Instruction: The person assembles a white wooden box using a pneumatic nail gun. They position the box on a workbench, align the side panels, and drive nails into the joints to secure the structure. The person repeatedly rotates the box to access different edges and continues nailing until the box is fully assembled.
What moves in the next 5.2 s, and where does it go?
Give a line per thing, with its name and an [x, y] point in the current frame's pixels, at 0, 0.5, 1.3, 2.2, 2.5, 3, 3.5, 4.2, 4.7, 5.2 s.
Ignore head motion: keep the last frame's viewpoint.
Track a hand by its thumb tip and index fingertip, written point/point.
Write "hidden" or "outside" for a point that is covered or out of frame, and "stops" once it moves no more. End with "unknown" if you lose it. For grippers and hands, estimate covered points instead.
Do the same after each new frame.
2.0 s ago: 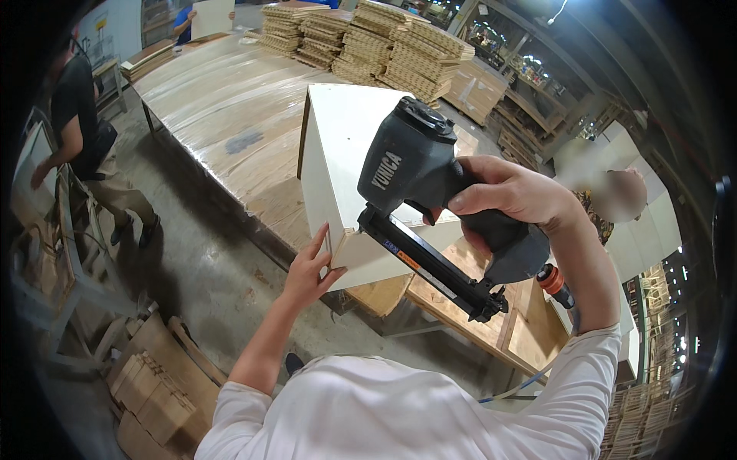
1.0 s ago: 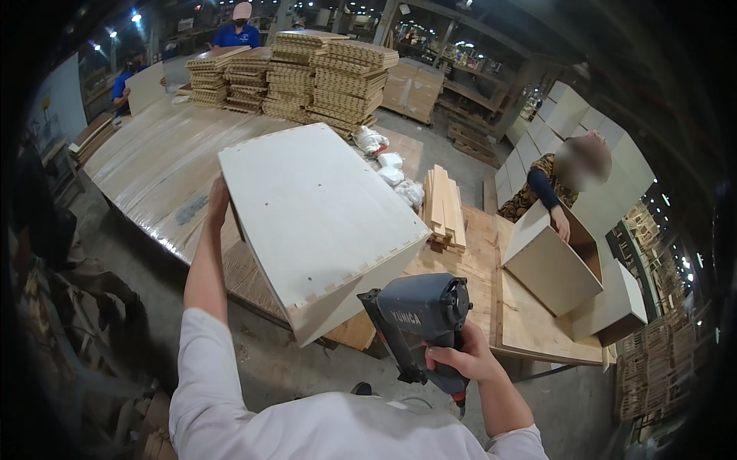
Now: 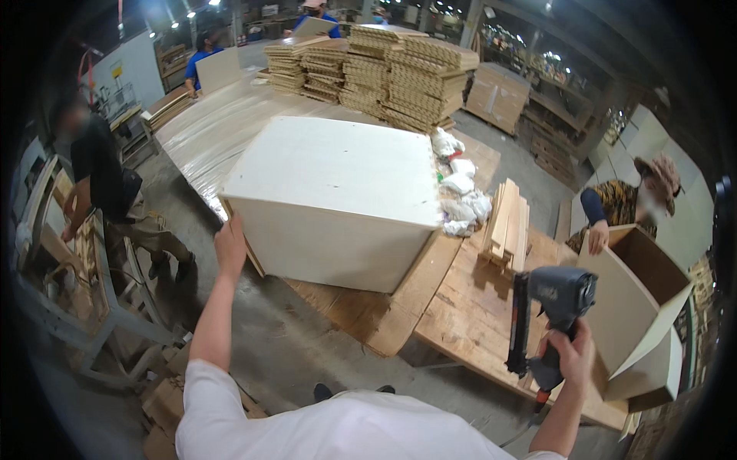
white wooden drawer box: [334, 195] [382, 244] [423, 249] [417, 244] [410, 240] [395, 233] [372, 231] [418, 234] [468, 274] [368, 178]
gray pneumatic nail gun: [550, 320] [590, 298] [578, 290] [545, 284] [543, 282] [496, 277] [454, 271] [587, 307] [512, 344] [510, 342]
left hand: [238, 217]/[240, 222] [412, 358]/[418, 350] [331, 336]/[328, 334] [351, 315]/[348, 308] [354, 314]/[349, 309] [356, 315]/[350, 309] [360, 315]/[352, 311] [371, 324]/[373, 318] [412, 335]/[409, 323] [303, 163]/[295, 143]
right hand: [552, 332]/[556, 313] [603, 303]/[605, 283] [582, 268]/[578, 265] [549, 275]/[545, 263] [542, 276]/[537, 264] [497, 280]/[496, 266] [454, 279]/[454, 269] [592, 313]/[592, 289] [512, 338]/[517, 334] [508, 337]/[514, 330]

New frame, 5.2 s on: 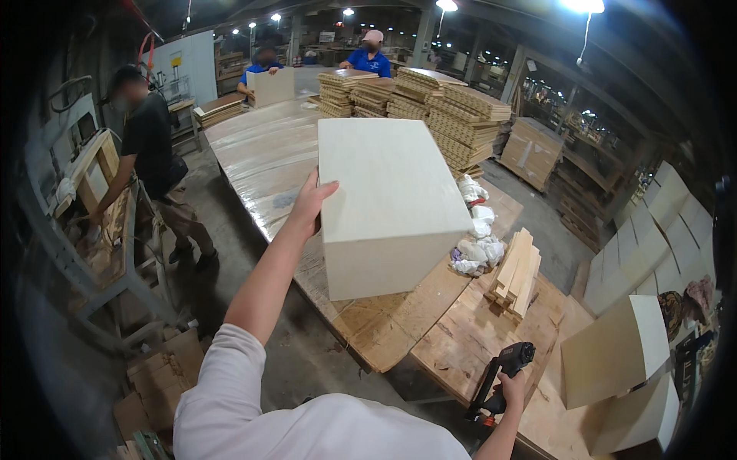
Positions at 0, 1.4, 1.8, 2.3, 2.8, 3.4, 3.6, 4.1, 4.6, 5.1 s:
white wooden drawer box: [386, 201] [354, 231] [349, 229] [343, 226] [340, 225] [324, 223] [319, 224] [338, 227] [335, 212] [349, 219]
gray pneumatic nail gun: [501, 379] [527, 330] [489, 234] [475, 229] [435, 230] [366, 232] [360, 242] [484, 327] [498, 373] [500, 373]
left hand: [337, 182]/[333, 165] [314, 203]/[322, 208] [314, 203]/[318, 203] [314, 202]/[318, 202] [316, 203]/[322, 201] [317, 203]/[324, 202] [318, 202]/[326, 201] [309, 214]/[323, 217] [355, 208]/[357, 199] [408, 209]/[414, 209]
right hand: [500, 374]/[508, 369] [528, 329]/[534, 314] [489, 218]/[493, 216] [469, 216]/[472, 215] [429, 225]/[435, 225] [361, 240]/[373, 238] [354, 249]/[366, 245] [480, 329]/[486, 314] [492, 372]/[500, 366] [498, 370]/[506, 366]

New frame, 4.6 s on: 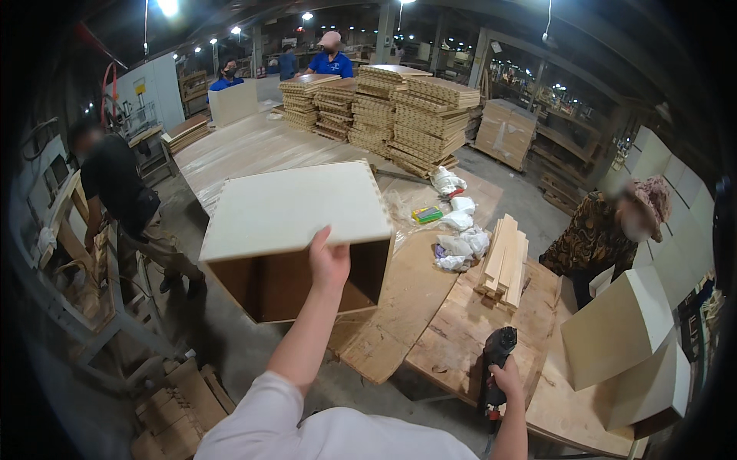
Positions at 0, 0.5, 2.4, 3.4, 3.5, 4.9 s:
white wooden drawer box: [299, 236] [319, 235] [370, 263] [351, 255] [349, 255] [370, 249]
gray pneumatic nail gun: [497, 366] [500, 365] [500, 289] [387, 287] [380, 286] [490, 362]
left hand: [323, 225]/[324, 214] [378, 216]/[386, 215] [321, 332]/[310, 320] [325, 330]/[309, 322] [325, 330]/[309, 322] [291, 244]/[292, 246]
right hand: [491, 366]/[498, 359] [497, 362]/[504, 357] [492, 279]/[495, 274] [385, 298]/[391, 276] [376, 298]/[382, 277] [473, 359]/[486, 344]

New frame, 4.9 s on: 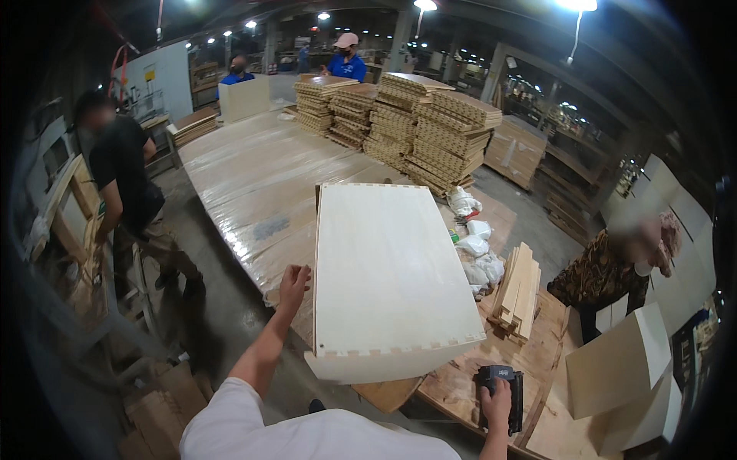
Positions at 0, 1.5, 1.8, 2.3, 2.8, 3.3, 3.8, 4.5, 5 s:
white wooden drawer box: [389, 276] [364, 285] [368, 278] [380, 280] [373, 274] [367, 275] [372, 279] [372, 288] [377, 287]
small plastic glue bag: hidden [444, 295] [449, 296] [498, 272] [342, 310] [333, 321] [343, 321] [451, 319] [480, 314]
left hand: [305, 264]/[305, 266] [278, 244]/[262, 253] [286, 240]/[271, 251] [290, 295]/[286, 284] [290, 320]/[287, 298] [290, 327]/[288, 299] [292, 328]/[290, 299] [279, 327]/[285, 301] [271, 326]/[280, 301]
right hand: [484, 391]/[498, 377] [457, 295]/[453, 299] [458, 288]/[456, 288] [506, 255]/[493, 249] [313, 300]/[321, 299] [302, 308]/[314, 308] [313, 299]/[334, 305] [437, 297]/[453, 306] [472, 298]/[485, 305]

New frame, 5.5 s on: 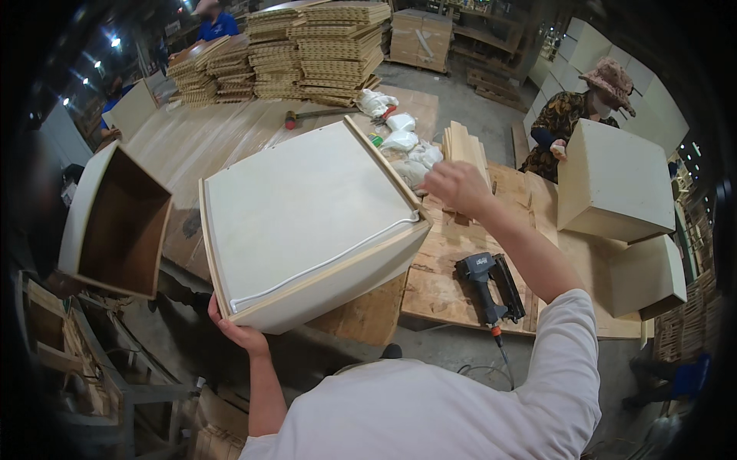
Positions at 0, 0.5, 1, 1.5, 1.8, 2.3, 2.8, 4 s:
white wooden drawer box: [309, 224] [303, 214] [298, 206] [291, 233] [291, 233] [291, 233] [291, 233] [285, 230]
flat wooden strip: hidden hidden [473, 145] [339, 89] [368, 212] [302, 245] [302, 266] [280, 274]
left hand: [216, 322]/[216, 292] [204, 315]/[209, 283] [202, 306]/[201, 283] [391, 170]/[384, 155] [370, 231]/[333, 233] [320, 248]/[299, 238] [328, 272]/[303, 252] [343, 285]/[335, 262]
right hand: [424, 186]/[431, 180] [424, 178]/[427, 178] [464, 154]/[474, 145] [395, 252]/[396, 205] [421, 210]/[404, 187] [370, 227]/[354, 212] [370, 247]/[356, 233] [485, 296]/[497, 266]

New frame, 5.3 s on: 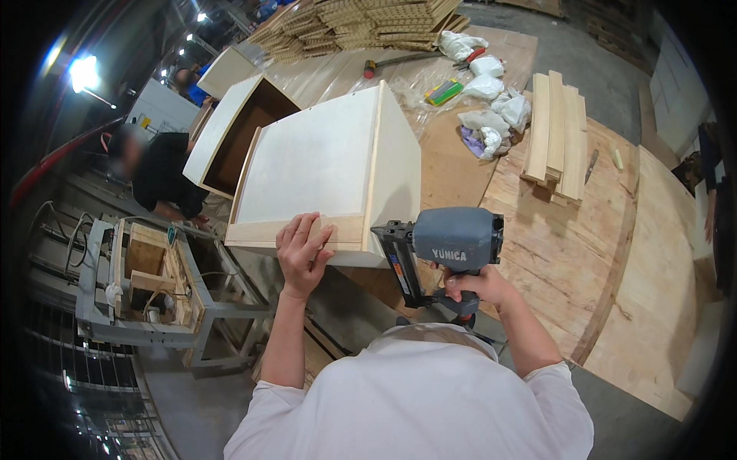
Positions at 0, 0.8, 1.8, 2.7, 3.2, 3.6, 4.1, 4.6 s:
white wooden drawer box: [325, 178] [350, 173] [348, 169] [346, 179] [350, 175] [351, 180] [345, 184] [342, 184]
gray pneumatic nail gun: [440, 253] [473, 229] [474, 225] [434, 244] [444, 231] [413, 259] [407, 265] [362, 287]
flat wooden strip: [296, 232] [348, 194] [347, 191] [353, 185] [363, 178] [364, 178] [358, 183] [353, 183]
left hand: [336, 249]/[328, 227] [400, 179]/[408, 158] [402, 177]/[408, 155] [340, 212]/[342, 192] [359, 204]/[358, 182] [314, 237]/[312, 216] [316, 243]/[305, 214] [308, 255]/[294, 220]
right hand: [447, 281]/[445, 281] [454, 248]/[454, 249] [457, 241]/[455, 242] [415, 264]/[415, 270] [422, 252]/[427, 229] [393, 285]/[392, 288] [384, 290]/[384, 288] [345, 314]/[348, 312]

